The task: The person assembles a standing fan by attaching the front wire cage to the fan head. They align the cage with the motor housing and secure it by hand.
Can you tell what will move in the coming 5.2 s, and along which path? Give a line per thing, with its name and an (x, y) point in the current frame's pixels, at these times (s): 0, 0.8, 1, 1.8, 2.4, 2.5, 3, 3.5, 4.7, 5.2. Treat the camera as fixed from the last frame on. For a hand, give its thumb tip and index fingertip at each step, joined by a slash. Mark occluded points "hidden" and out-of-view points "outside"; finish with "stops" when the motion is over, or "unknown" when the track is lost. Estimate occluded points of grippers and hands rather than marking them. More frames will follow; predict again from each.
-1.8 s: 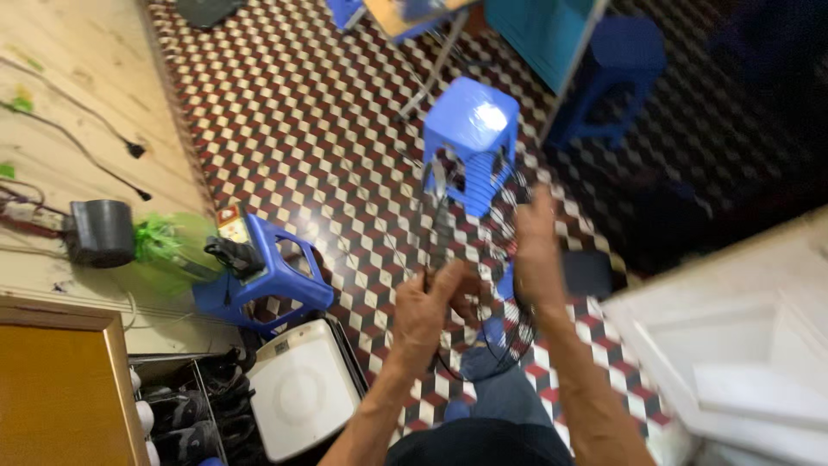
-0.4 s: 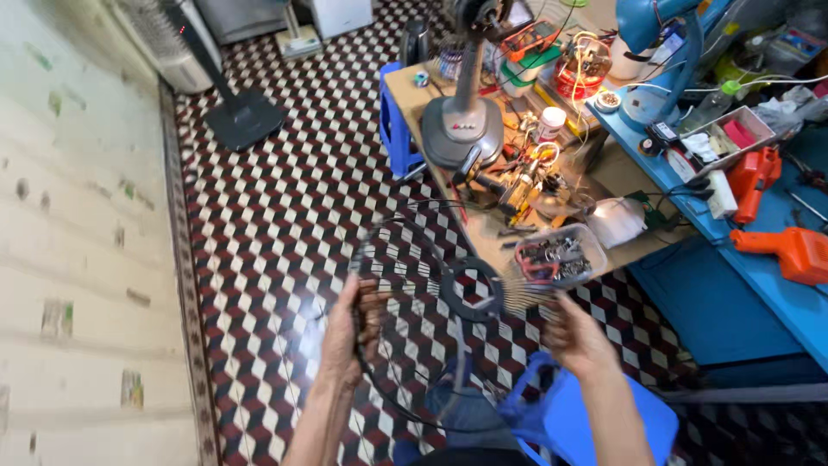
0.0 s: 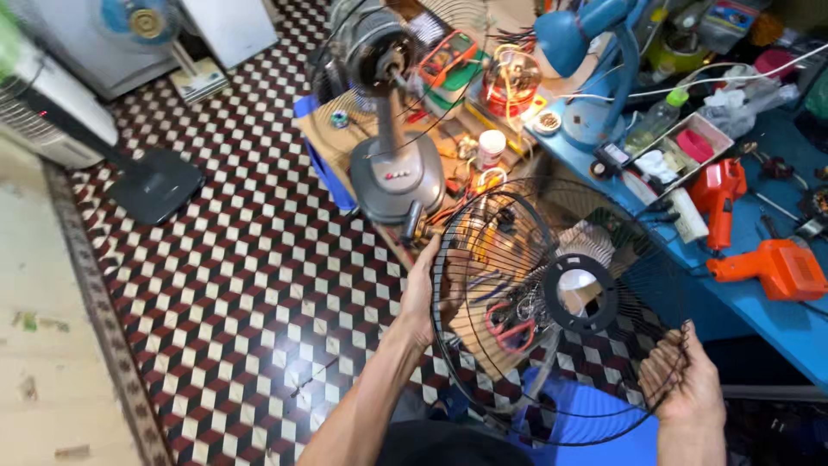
black wire front fan grille: (572, 298) (478, 265) (475, 262) (466, 240) (467, 231) (467, 227) (462, 212) (472, 256) (524, 361) (527, 344)
thin silver rim ring: (502, 298) (479, 272) (479, 266) (477, 250) (476, 237) (476, 233) (478, 220) (483, 261) (472, 280) (498, 256)
left hand: (434, 239)/(445, 263) (433, 208)/(436, 221) (444, 216)/(432, 213) (443, 206)/(439, 202) (508, 212)/(514, 188) (507, 212)/(513, 185) (494, 216)/(511, 188) (456, 202)/(453, 192) (412, 239)/(407, 245) (432, 221)/(437, 223)
right hand: (690, 318)/(679, 343) (560, 309)/(538, 319) (558, 304)/(535, 315) (541, 258)/(514, 264) (520, 260)/(494, 266) (514, 257)/(488, 262) (506, 241)/(482, 244) (558, 308)/(531, 307) (604, 418)/(585, 422) (606, 394)/(585, 398)

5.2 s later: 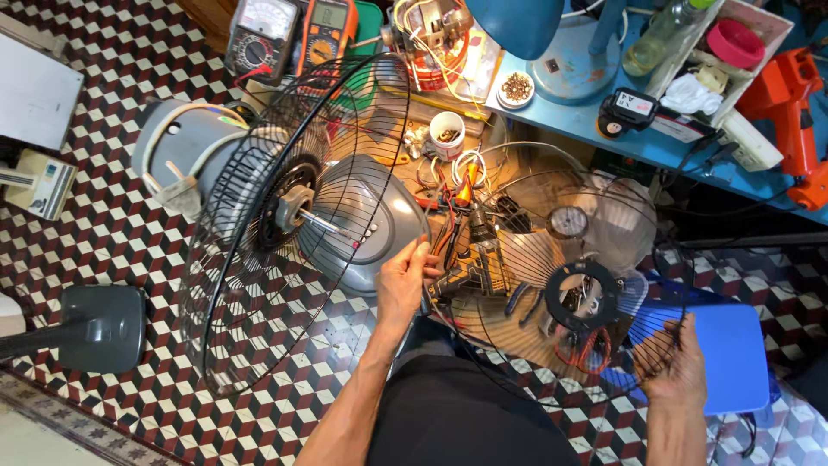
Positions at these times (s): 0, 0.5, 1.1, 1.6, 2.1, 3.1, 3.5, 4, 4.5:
black wire front fan grille: (581, 294) (656, 301) (574, 278) (508, 254) (509, 245) (618, 340) (631, 347) (562, 312) (476, 332)
thin silver rim ring: (524, 246) (564, 226) (495, 223) (505, 247) (521, 256) (441, 188) (448, 226) (467, 209) (452, 189)
left hand: (423, 247)/(426, 237) (424, 227)/(428, 219) (540, 331)/(548, 299) (558, 347)/(559, 333) (555, 361)/(556, 348) (505, 260)/(500, 253) (490, 305)/(489, 299) (469, 283)/(471, 281) (360, 297)/(376, 326)
right hand: (694, 316)/(673, 329) (747, 333)/(732, 354) (718, 328)/(690, 340) (644, 288)/(619, 302) (637, 286)/(614, 299) (724, 405)/(699, 409) (729, 393)/(704, 403) (678, 340)/(656, 355) (599, 297)/(570, 311)

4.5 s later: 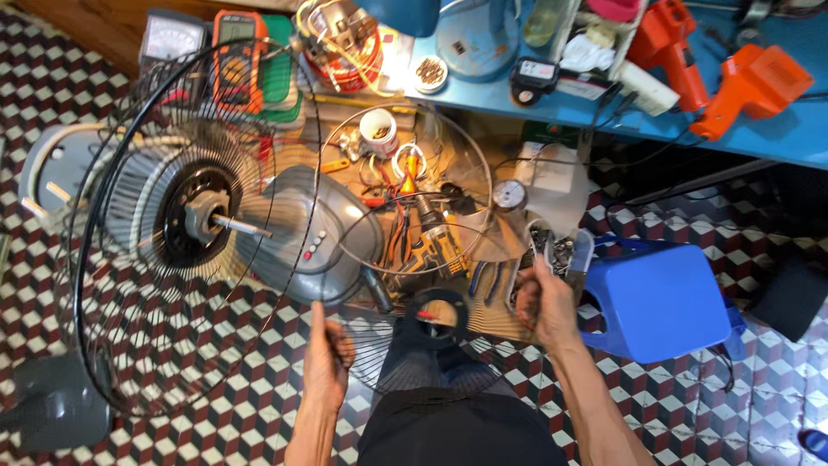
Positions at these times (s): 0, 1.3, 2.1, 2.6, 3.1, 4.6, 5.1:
black wire front fan grille: (435, 317) (394, 327) (416, 255) (445, 240) (438, 237) (516, 217) (490, 234)
round grey and black logo cap: (508, 194) hidden (550, 237) (450, 230) (458, 229) (517, 222) (485, 236)
left hand: (314, 305)/(335, 331) (290, 373)/(312, 400) (315, 305)/(339, 332) (336, 271)/(366, 287) (334, 261)/(371, 276) (693, 208)/(637, 222) (474, 265)/(454, 209)
right hand: (543, 260)/(521, 279) (471, 230)/(470, 224) (566, 222)/(569, 213) (437, 205)/(436, 189) (442, 255)/(459, 199) (577, 219)/(534, 201) (550, 222)/(492, 210)

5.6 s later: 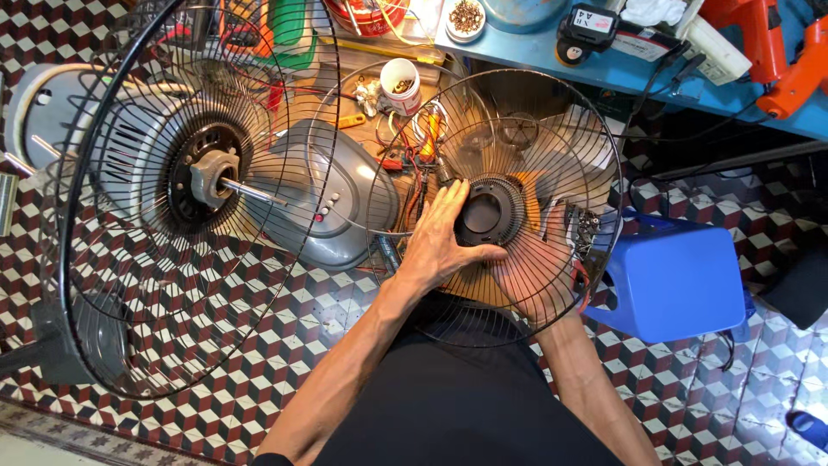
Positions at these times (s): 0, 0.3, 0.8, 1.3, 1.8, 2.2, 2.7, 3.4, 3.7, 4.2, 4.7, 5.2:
black wire front fan grille: (494, 211) (493, 211) (497, 217) (494, 219) (485, 221) (487, 213) (488, 215) (478, 208) (476, 205) (472, 198) stops
round grey and black logo cap: (485, 214) (485, 214) (488, 219) (486, 220) (478, 223) (479, 216) (480, 219) (472, 211) (472, 208) (466, 203) stops
left hand: (502, 260)/(464, 180) (507, 257)/(462, 182) (509, 262)/(469, 186) (502, 260)/(470, 179) (492, 262)/(460, 181) (495, 259)/(462, 183) (496, 258)/(462, 181) (492, 253)/(455, 176) (493, 248)/(454, 170) (489, 248)/(443, 166) (488, 237)/(429, 166) (494, 236)/(441, 169)
right hand: (562, 204)/(502, 188) (550, 204)/(500, 191) (527, 201)/(494, 190) (528, 199)/(488, 189) (521, 197)/(481, 188) (516, 198)/(478, 188) (518, 204)/(486, 190) (531, 200)/(480, 188) (527, 198)/(485, 187) (519, 203)/(485, 201) (500, 194)/(474, 184) (505, 183)/(472, 176)

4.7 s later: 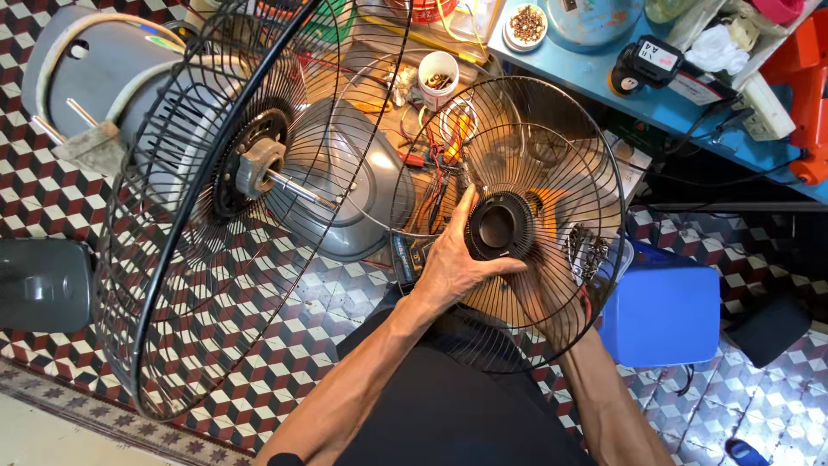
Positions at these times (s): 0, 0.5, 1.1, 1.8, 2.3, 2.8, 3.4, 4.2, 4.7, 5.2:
black wire front fan grille: (502, 227) (505, 224) (503, 228) (486, 234) (473, 247) (496, 245) (486, 246) (475, 246) (498, 247) (502, 249)
round grey and black logo cap: (497, 228) (499, 227) (495, 229) (508, 226) (508, 246) (505, 243) (498, 245) (504, 252) (522, 265) (526, 265)
left hand: (523, 270)/(468, 184) (527, 269)/(481, 190) (515, 280)/(476, 197) (490, 259)/(504, 230) (454, 257)/(487, 255) (438, 244)/(470, 240) (345, 208)/(426, 204) (421, 256)/(438, 238) (468, 273)/(482, 256) (476, 281)/(491, 264)
right hand: (536, 225)/(510, 209) (544, 215)/(510, 201) (540, 219)/(504, 202) (513, 260)/(508, 228) (552, 273)/(561, 244) (611, 240)/(592, 240) (587, 237)/(578, 230) (539, 190)/(549, 169) (563, 183)/(567, 161) (577, 180)/(567, 173)

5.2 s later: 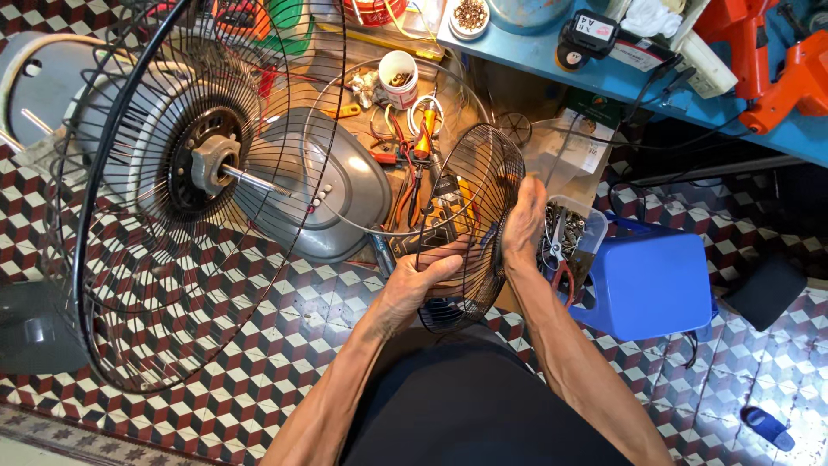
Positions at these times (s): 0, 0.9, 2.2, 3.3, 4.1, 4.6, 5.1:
black wire front fan grille: (476, 229) (529, 255) (502, 246) (496, 215) (490, 212) (464, 212) (464, 206)
round grey and black logo cap: (501, 242) (524, 255) (496, 247) (492, 219) (486, 215) (457, 216) (458, 211)
left hand: (454, 262)/(468, 245) (612, 403)/(604, 341) (523, 292)/(460, 213) (522, 252)/(480, 204) (515, 251)/(461, 201) (494, 242)/(424, 194) (487, 236)/(428, 193)
right hand: (536, 153)/(531, 151) (575, 254)/(523, 241) (562, 244)/(509, 221) (588, 233)/(519, 222) (573, 230)/(515, 217) (557, 233)/(492, 225) (544, 245)/(496, 211)

